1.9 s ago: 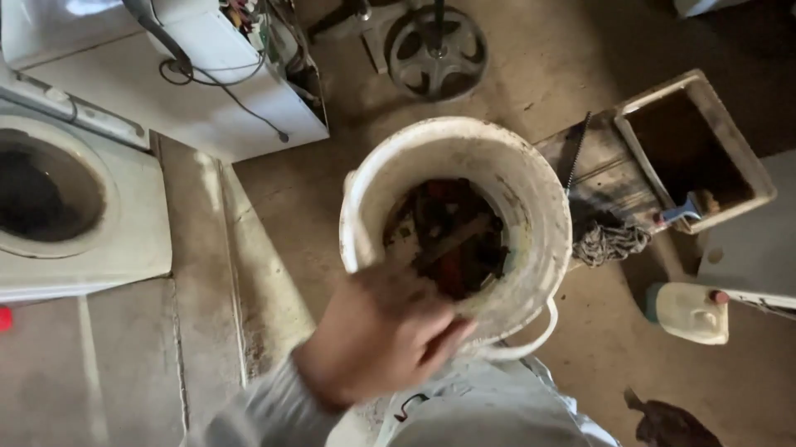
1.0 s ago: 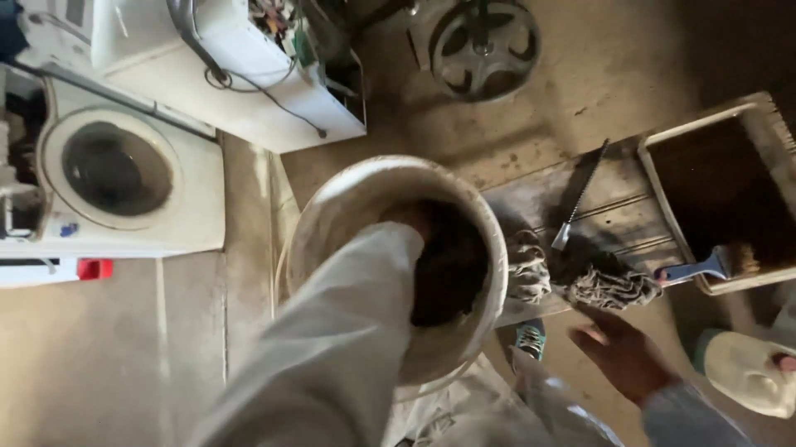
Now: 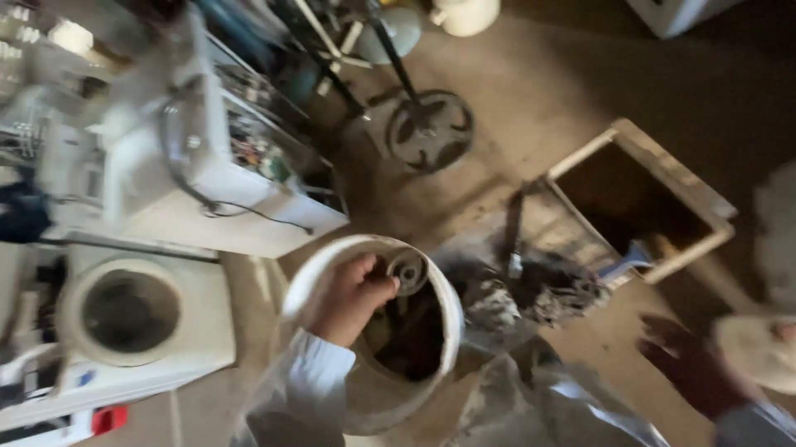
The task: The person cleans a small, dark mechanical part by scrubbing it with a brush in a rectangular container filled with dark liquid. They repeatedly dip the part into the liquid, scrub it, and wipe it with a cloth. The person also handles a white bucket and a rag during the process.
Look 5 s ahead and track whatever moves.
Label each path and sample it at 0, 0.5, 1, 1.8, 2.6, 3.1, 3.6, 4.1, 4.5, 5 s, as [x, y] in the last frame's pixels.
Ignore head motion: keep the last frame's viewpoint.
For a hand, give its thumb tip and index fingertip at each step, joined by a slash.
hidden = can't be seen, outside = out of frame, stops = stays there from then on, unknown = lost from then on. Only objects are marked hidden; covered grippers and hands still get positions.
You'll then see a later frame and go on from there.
small round dark metal part: [407, 269] [575, 207] [612, 213] [619, 212] [625, 205] [624, 202] [623, 215] stops
blue-handled paintbrush: [628, 261] [635, 250] [698, 232] [654, 192] [666, 186] [675, 196] [676, 190] [680, 189] [690, 198] [662, 197]
left hand: [392, 280]/[395, 276] [581, 208]/[559, 220] [609, 212]/[595, 203] [621, 224]/[602, 194] [626, 224]/[608, 201] [624, 223]/[607, 199] [631, 231]/[612, 199] stops
right hand: [636, 349]/[625, 328] [598, 283]/[592, 261] [678, 231]/[685, 234] [660, 207]/[663, 209] [624, 195]/[642, 198] [656, 201]/[667, 211] [664, 187]/[673, 192] [660, 195]/[664, 192] [672, 201]/[680, 204] [652, 204]/[649, 196]

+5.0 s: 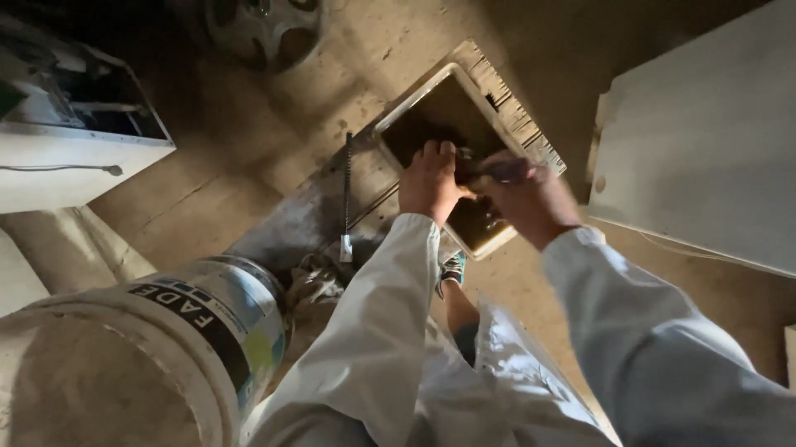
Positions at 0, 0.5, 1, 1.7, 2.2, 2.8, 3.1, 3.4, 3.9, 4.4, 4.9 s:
small round dark metal part: [464, 168] [462, 176] [461, 169] [461, 164] [466, 166] [447, 155] stops
blue-handled paintbrush: [494, 173] [505, 156] [503, 165] [514, 145] [529, 157] [504, 147] [513, 158] [505, 158] [487, 157] [523, 161] [513, 141]
left hand: [473, 194]/[449, 156] [469, 188]/[457, 153] [466, 185]/[451, 152] [462, 184]/[455, 150] [473, 188]/[451, 146] [449, 170]/[442, 167] [438, 155]/[435, 148] [439, 150]/[432, 144] [440, 139]/[438, 137] stops
right hand: [484, 180]/[483, 166] [493, 159]/[502, 151] [492, 166]/[499, 159] [502, 153]/[519, 156] [511, 160]/[542, 149] [500, 157]/[496, 144] [501, 161]/[500, 151] [484, 162]/[488, 149] [478, 158]/[477, 152] [503, 166]/[504, 154] [486, 143]/[493, 134]

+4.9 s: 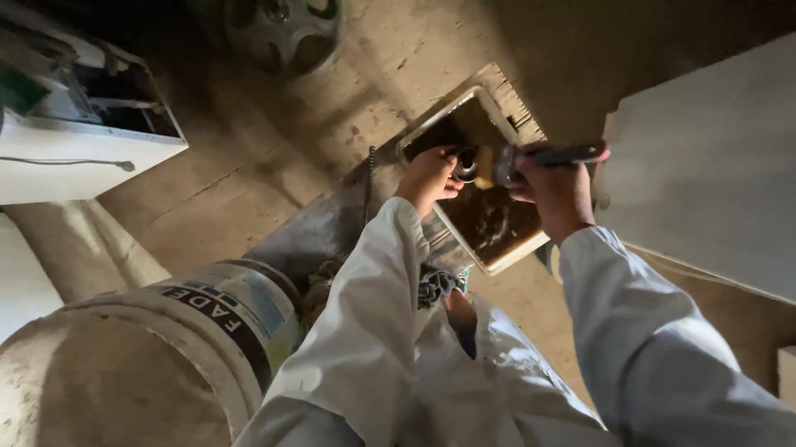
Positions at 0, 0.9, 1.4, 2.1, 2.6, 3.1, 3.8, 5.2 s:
small round dark metal part: [464, 164] [471, 163] [480, 169] [469, 164] [474, 168] [483, 173] [467, 170] [456, 170]
blue-handled paintbrush: [535, 160] [504, 163] [530, 174] [526, 172] [555, 172] [550, 184] [528, 178] [527, 188]
left hand: [458, 153]/[455, 148] [463, 155]/[465, 151] [472, 159]/[467, 156] [469, 160]/[460, 145] [463, 158]/[456, 166] [490, 188]/[487, 152] [463, 154]/[462, 158] [448, 161]/[451, 156]
right hand: [508, 161]/[515, 152] [492, 173]/[498, 162] [519, 177]/[533, 171] [509, 172]/[517, 168] [526, 170]/[553, 172] [527, 178]/[537, 172] [506, 183]/[509, 172] [508, 194]/[511, 187]

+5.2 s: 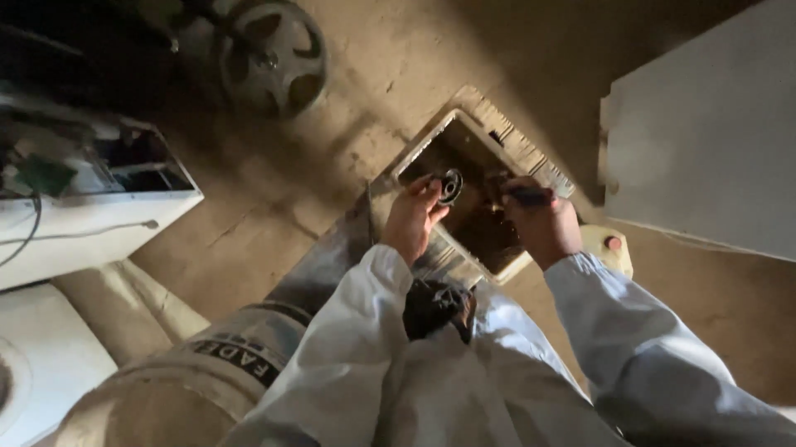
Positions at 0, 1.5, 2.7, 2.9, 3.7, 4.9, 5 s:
small round dark metal part: [448, 187] [450, 197] [443, 198] [453, 203] [457, 197] stops
blue-handled paintbrush: [520, 194] [522, 192] [514, 201] [513, 193] [524, 198] [512, 202] [508, 208]
left hand: [438, 181]/[441, 175] [442, 198]/[434, 184] [452, 199]/[444, 182] [455, 204]/[449, 188] [446, 179]/[446, 179] [450, 173]/[478, 188] [444, 171]/[476, 181]
right hand: [502, 202]/[504, 194] [502, 201]/[508, 200] [487, 205]/[492, 190] [490, 191]/[500, 185] [496, 201]/[495, 193] [485, 211]/[487, 197] [485, 218]/[486, 200]

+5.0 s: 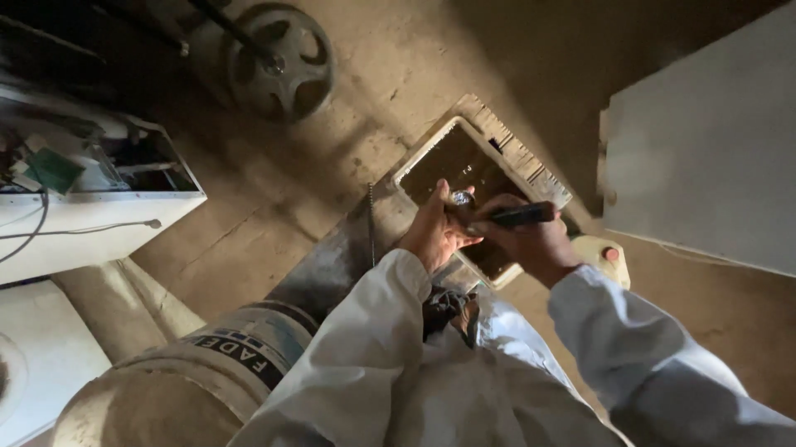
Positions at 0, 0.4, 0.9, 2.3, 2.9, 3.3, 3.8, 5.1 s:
small round dark metal part: [460, 206] [450, 216] [454, 215] hidden hidden [467, 187] [472, 187] [458, 200]
blue-handled paintbrush: [504, 216] [516, 210] [512, 196] [505, 219] [512, 220] [532, 206] [527, 198] [539, 236]
left hand: [443, 180]/[475, 191] [431, 179]/[461, 193] [457, 181]/[460, 184] [415, 167]/[460, 167] [405, 160]/[452, 152] [432, 172]/[453, 171] [476, 205]/[466, 165] [456, 216]/[446, 203]
right hand: [482, 225]/[483, 209] [500, 214]/[502, 203] [493, 201]/[499, 191] [483, 221]/[487, 208] [480, 223]/[483, 208] [513, 206]/[518, 201] [507, 200]/[512, 191] [556, 275]/[557, 264]

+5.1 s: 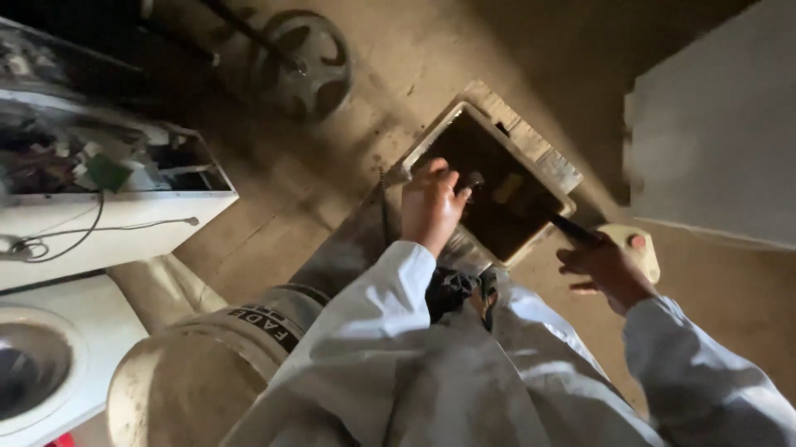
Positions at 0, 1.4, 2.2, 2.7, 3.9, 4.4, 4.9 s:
small round dark metal part: [469, 183] [374, 392] outside outside outside outside outside
dirty beige cloth rag: hidden [455, 401] outside outside outside outside outside
left hand: [467, 199]/[457, 186] [350, 385]/[368, 382] outside outside outside outside outside
right hand: [570, 256]/[573, 246] [456, 406]/[453, 391] outside outside outside outside outside

